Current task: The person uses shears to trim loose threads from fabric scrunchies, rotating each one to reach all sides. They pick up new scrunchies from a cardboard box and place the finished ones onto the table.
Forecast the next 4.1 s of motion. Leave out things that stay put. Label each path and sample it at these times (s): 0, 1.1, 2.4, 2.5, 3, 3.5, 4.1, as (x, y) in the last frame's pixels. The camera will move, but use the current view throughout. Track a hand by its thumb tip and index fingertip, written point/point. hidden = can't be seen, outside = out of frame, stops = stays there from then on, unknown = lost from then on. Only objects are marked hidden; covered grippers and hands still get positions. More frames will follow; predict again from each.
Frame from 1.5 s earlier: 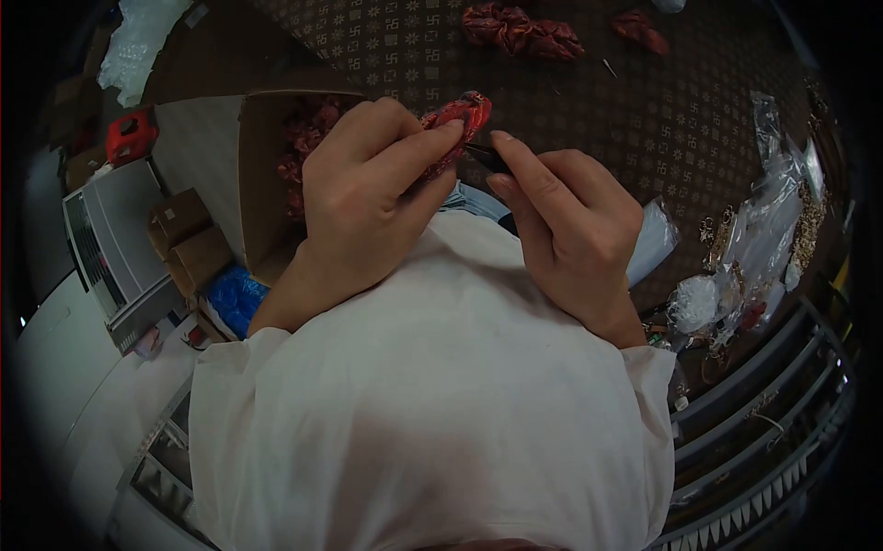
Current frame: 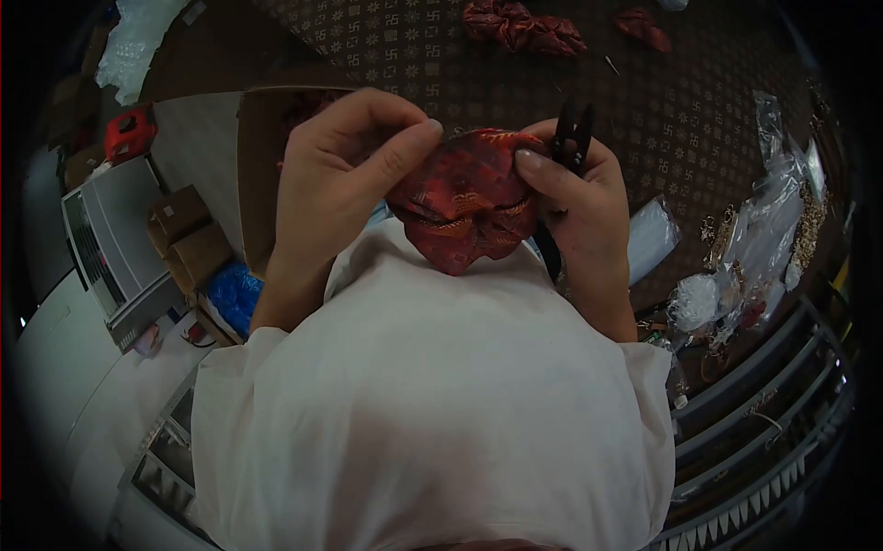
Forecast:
red patterned fabric scrunchie: (466, 197) (459, 217) (449, 208) (442, 216) (438, 223) (443, 218) (449, 206)
black thread shears: (571, 141) (570, 165) (516, 189) (495, 178) (482, 174) (557, 179) (557, 152)
left hand: (428, 148)/(429, 120) (450, 205)/(465, 178) (456, 173)/(461, 152) (457, 177)/(462, 151) (455, 184)/(457, 160) (459, 186)/(463, 167) (442, 148)/(460, 159)
right hand: (524, 159)/(515, 141) (533, 181)/(529, 186) (493, 207)/(503, 136) (492, 203)/(491, 136) (498, 191)/(488, 149) (515, 186)/(517, 130) (521, 167)/(512, 161)

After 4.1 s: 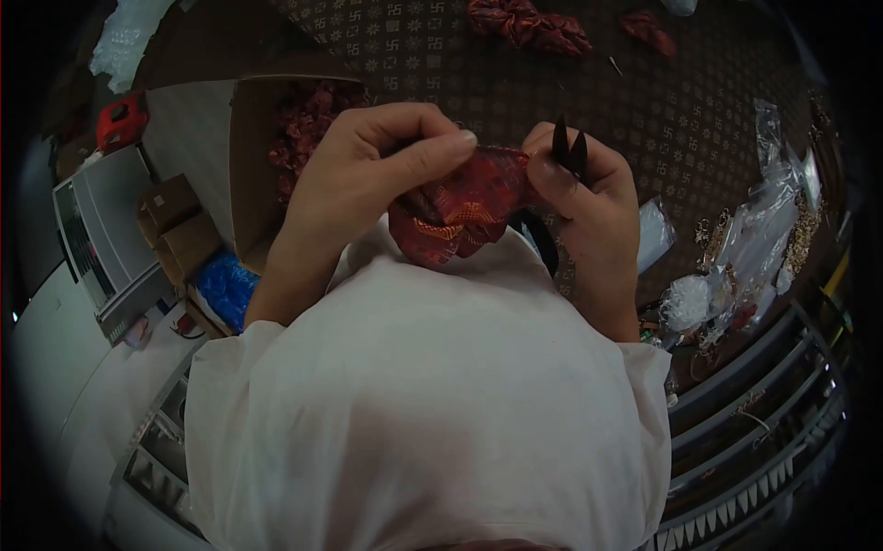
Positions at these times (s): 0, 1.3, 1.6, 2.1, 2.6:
black thread shears: (570, 154) hidden (600, 110) (610, 129) (579, 143)
red patterned fabric scrunchie: (560, 34) (568, 47) (525, 120) (490, 134) (481, 154)
left hand: (453, 144)/(470, 155) (370, 124)/(355, 103) (442, 129)/(427, 84) (418, 118)/(429, 100) (479, 163)/(481, 108)
right hand: (533, 167)/(524, 160) (586, 49)/(594, 50) (570, 118)/(578, 103) (550, 150)/(574, 143) (511, 163)/(524, 135)

